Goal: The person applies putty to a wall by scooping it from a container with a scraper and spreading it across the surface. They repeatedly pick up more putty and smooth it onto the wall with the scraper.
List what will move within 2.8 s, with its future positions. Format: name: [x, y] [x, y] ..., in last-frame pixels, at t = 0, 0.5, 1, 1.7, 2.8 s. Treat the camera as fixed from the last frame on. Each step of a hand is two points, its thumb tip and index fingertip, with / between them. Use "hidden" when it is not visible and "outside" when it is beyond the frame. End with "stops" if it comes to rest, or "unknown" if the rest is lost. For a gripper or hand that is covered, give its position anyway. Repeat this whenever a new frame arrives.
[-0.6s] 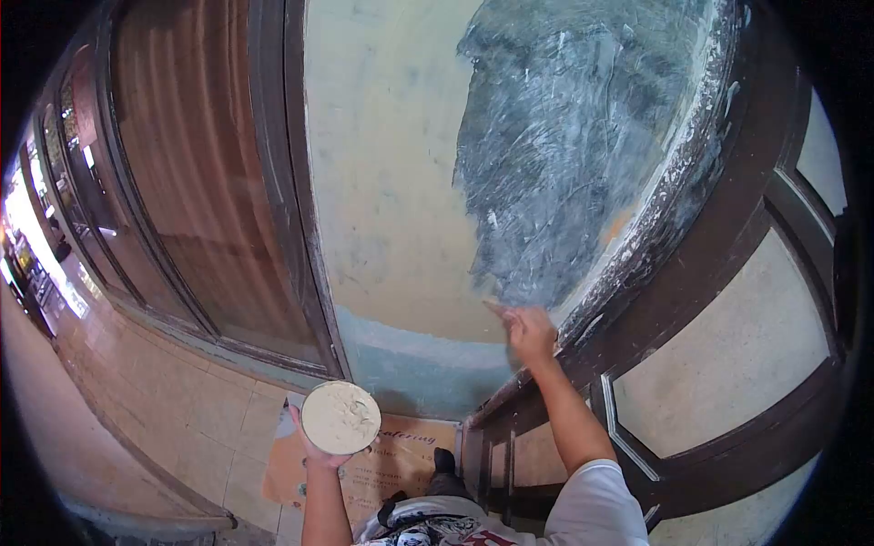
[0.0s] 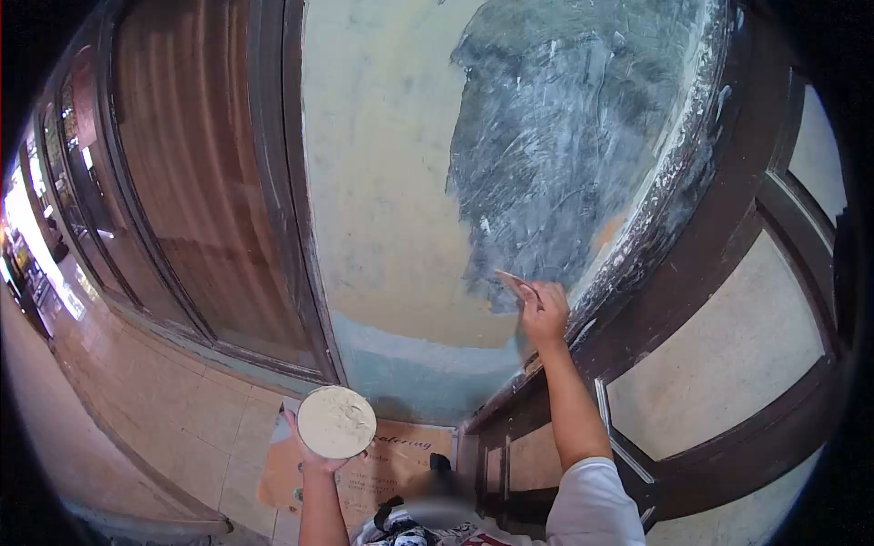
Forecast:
round container of cream putty: [336, 422] [330, 422] [331, 426] [334, 419] [414, 413]
putty scraper with red grip: [515, 284] [486, 321] [484, 312] [476, 326] [453, 379]
left hand: [284, 411]/[335, 393] [277, 411]/[335, 392] [278, 416]/[331, 395] [282, 412]/[334, 390] [361, 383]/[420, 379]
right hand: [521, 297]/[519, 293] [503, 318]/[504, 317] [497, 315]/[499, 314] [489, 321]/[493, 320] [448, 357]/[437, 358]

